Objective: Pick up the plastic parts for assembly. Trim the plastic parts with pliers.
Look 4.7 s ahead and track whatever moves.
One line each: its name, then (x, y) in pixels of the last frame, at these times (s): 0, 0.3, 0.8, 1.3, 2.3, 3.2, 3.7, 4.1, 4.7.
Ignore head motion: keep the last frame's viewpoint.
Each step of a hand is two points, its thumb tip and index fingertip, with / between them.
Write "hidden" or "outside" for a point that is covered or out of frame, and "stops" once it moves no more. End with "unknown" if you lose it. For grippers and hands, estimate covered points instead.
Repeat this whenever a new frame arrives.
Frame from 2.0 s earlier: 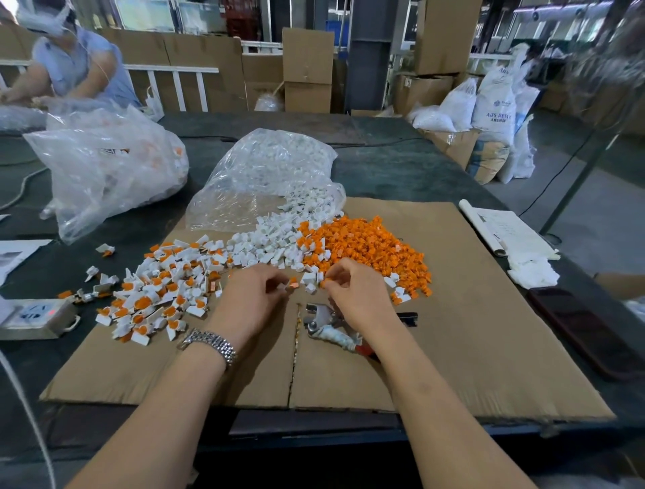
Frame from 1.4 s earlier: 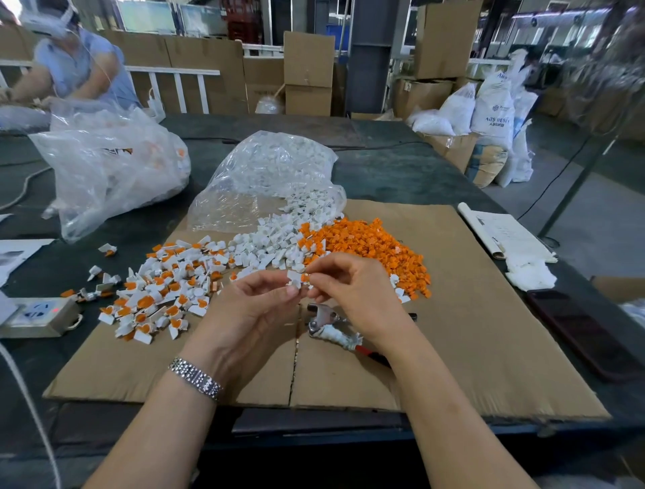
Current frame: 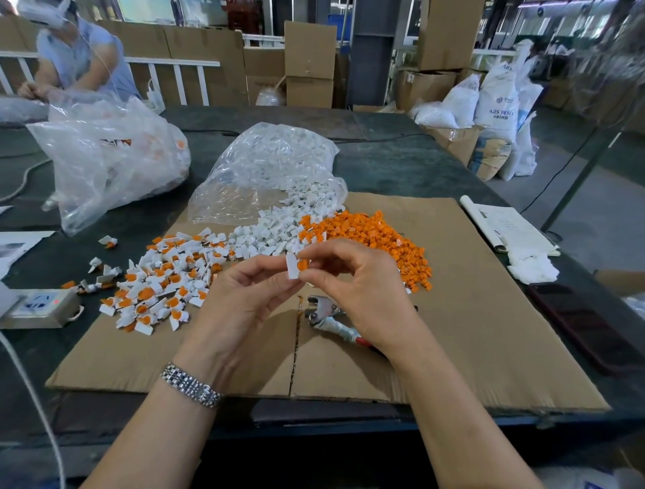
pliers with cloth-wrapped red and black handles: (343, 325) (343, 325) (343, 325) (343, 294) (318, 286) (341, 330) stops
small white plastic part: (292, 266) (287, 265) (284, 269) (278, 273) (279, 269) hidden hidden hidden hidden
small orange plastic part: (302, 264) (299, 268) (295, 274) (284, 269) (285, 265) hidden hidden hidden hidden
left hand: (293, 278)/(295, 262) (293, 274)/(290, 268) (292, 277)/(292, 272) (279, 272)/(276, 267) (283, 270)/(280, 268) (213, 256)/(215, 253) (323, 274)/(314, 269) (308, 279)/(303, 268) (303, 276)/(302, 271)
right hand: (302, 273)/(300, 253) (300, 278)/(297, 259) (305, 292)/(313, 259) (334, 308)/(344, 319) (294, 289)/(317, 315) (323, 280)/(328, 274) (335, 271)/(336, 269) (331, 271)/(332, 267) (315, 266)/(307, 265)

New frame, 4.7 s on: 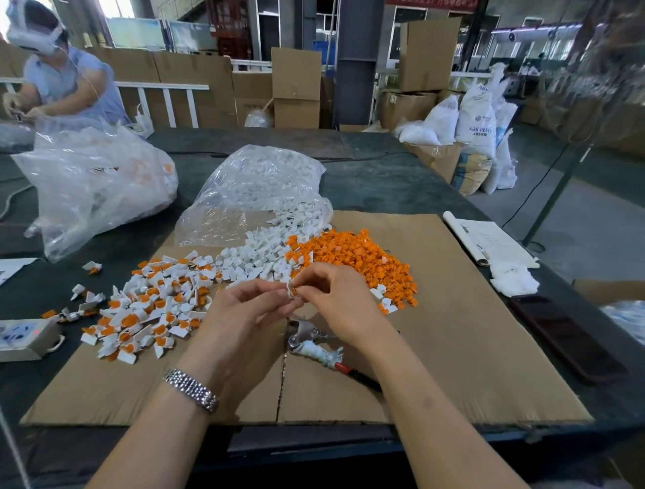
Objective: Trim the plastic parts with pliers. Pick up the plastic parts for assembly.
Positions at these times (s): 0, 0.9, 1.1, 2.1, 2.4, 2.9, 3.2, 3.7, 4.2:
pliers with cloth-wrapped red and black handles: (328, 350) (328, 350) (328, 350) (328, 350) (324, 346) (309, 314) (300, 314) (292, 310) (324, 345)
small white plastic part: (289, 289) (280, 290) (279, 294) (271, 291) (265, 294) (262, 284) (261, 289) (258, 293) hidden
small orange plastic part: (295, 290) (290, 291) (289, 293) (280, 295) (273, 294) (268, 283) (268, 288) (265, 292) hidden
left hand: (287, 299)/(287, 294) (278, 300)/(287, 284) (278, 303)/(286, 286) (278, 297)/(275, 297) (267, 296)/(265, 293) (267, 286)/(266, 288) (265, 288)/(265, 290) (265, 296)/(262, 298) (201, 291)/(198, 278)
right hand: (299, 288)/(291, 288) (288, 302)/(286, 283) (287, 302)/(287, 287) (290, 324)/(298, 290) (321, 361)/(327, 334) (302, 315)/(308, 334) (287, 312)/(298, 333) (266, 312)/(293, 331) (308, 307)/(322, 312)

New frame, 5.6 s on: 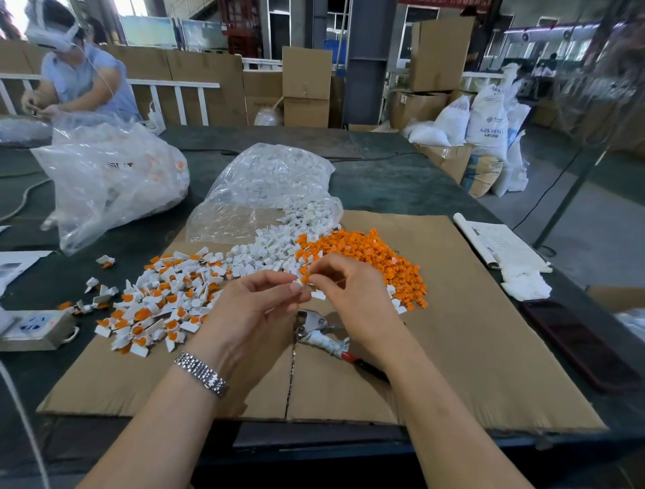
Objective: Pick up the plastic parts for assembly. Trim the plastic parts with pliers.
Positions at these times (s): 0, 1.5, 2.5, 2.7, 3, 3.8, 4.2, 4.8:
pliers with cloth-wrapped red and black handles: (336, 342) (336, 342) (334, 338) (332, 334) (330, 301) (309, 311) (308, 313) (329, 349)
small white plastic part: (298, 283) (288, 285) (274, 293) (270, 292) (263, 285) (266, 289) (269, 299) (203, 292)
small orange plastic part: (305, 280) (299, 286) (283, 293) (278, 291) (270, 283) (274, 289) (276, 296) (210, 289)
left hand: (297, 291)/(296, 283) (294, 293)/(292, 282) (280, 300)/(279, 297) (274, 300)/(273, 295) (266, 289)/(263, 286) (273, 293)/(268, 290) (273, 301)/(272, 300) (214, 287)/(209, 274)
right hand: (312, 275)/(307, 275) (301, 291)/(297, 279) (326, 358)/(338, 317) (331, 349)/(340, 331) (325, 314)/(337, 330) (287, 317)/(302, 333) (286, 321)/(308, 337) (289, 293)/(303, 284)

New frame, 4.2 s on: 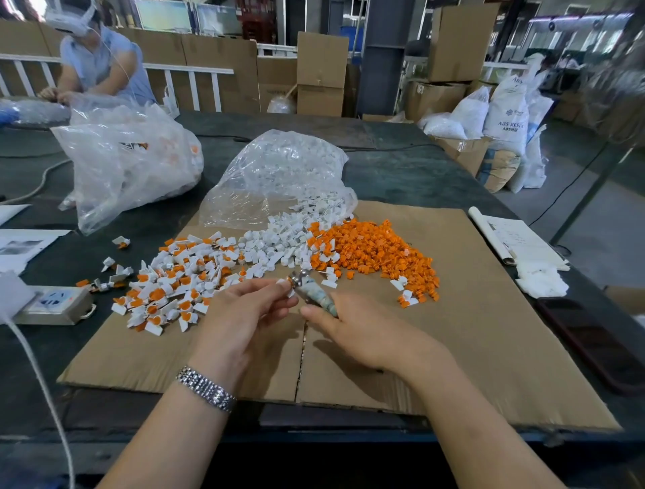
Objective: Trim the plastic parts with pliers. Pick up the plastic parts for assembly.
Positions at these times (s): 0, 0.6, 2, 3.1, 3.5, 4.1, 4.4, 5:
pliers with cloth-wrapped red and black handles: (321, 298) (341, 336) stops
small white plastic part: (282, 283) (216, 275) hidden hidden hidden hidden hidden hidden
small orange plastic part: (289, 281) (223, 272) hidden hidden hidden hidden hidden hidden
small white plastic part: hidden hidden (316, 265) (322, 274) (315, 285) (316, 283) (310, 282) (310, 288)
small orange plastic part: hidden hidden (333, 264) (329, 276) (321, 282) (326, 281) (320, 286) (320, 291)
left hand: (286, 286)/(285, 285) (228, 270)/(222, 258) (318, 273)/(317, 264) (320, 288)/(321, 269) (315, 293)/(320, 273) (318, 285)/(315, 271) (317, 292)/(319, 279) (316, 300)/(315, 293)
right hand: (299, 305)/(320, 323) (301, 279)/(316, 271) (339, 266)/(337, 261) (329, 275)/(332, 268) (325, 278)/(322, 270) (327, 288)/(322, 270) (321, 295)/(316, 277) (321, 300)/(318, 282)

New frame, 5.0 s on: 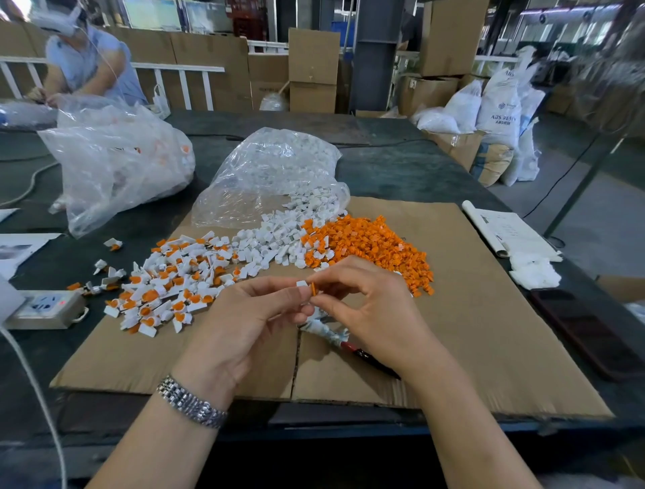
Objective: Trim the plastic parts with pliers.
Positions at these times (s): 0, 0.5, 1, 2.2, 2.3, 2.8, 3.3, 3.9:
pliers with cloth-wrapped red and black handles: (336, 337) (336, 337) (332, 324) (321, 286) (322, 287) (314, 283) (342, 294) (353, 317)
small white plastic part: (302, 285) (301, 288) (285, 283) (280, 265) (280, 266) (281, 270) (276, 274) (250, 280)
small orange plastic part: (312, 288) (311, 291) (294, 284) (287, 265) (288, 266) (287, 270) (285, 271) (257, 280)
left hand: (308, 298)/(308, 290) (306, 301)/(309, 293) (290, 290)/(292, 284) (286, 270)/(285, 269) (287, 272)/(284, 272) (284, 273)/(285, 273) (276, 278)/(277, 271) (246, 279)/(248, 274)
right hand: (314, 298)/(310, 279) (315, 299)/(307, 283) (326, 340)/(334, 311) (292, 280)/(314, 310) (292, 281)/(316, 311) (293, 284)/(316, 308) (329, 300)/(349, 308) (336, 307)/(359, 299)

